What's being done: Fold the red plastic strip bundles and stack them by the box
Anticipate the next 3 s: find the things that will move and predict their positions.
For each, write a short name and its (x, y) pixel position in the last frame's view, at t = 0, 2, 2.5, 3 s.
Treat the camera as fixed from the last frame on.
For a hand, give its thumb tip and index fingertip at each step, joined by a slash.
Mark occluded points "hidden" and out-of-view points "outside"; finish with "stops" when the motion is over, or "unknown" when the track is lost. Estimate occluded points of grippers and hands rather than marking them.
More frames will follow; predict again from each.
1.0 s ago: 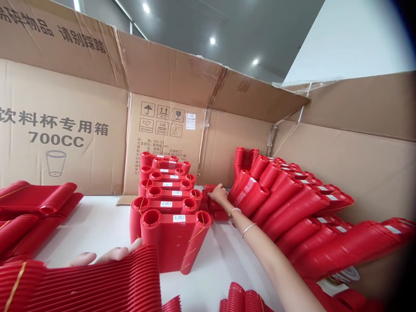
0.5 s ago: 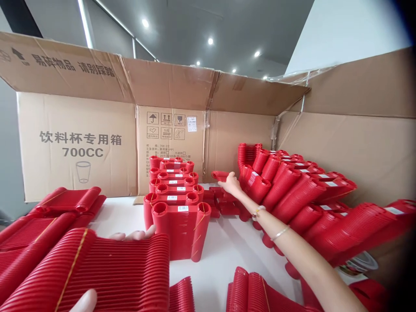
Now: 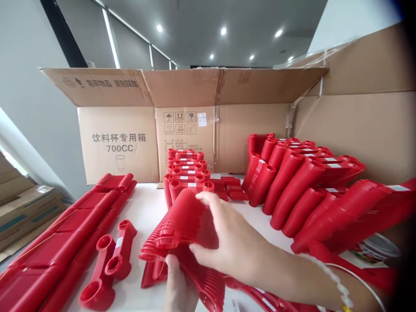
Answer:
ribbed bundle of red plastic strips: (187, 247) outside outside outside
left hand: (168, 252)/(195, 229) outside outside outside
right hand: (194, 240)/(194, 197) outside/(129, 306) outside/(142, 288) outside/(145, 288)

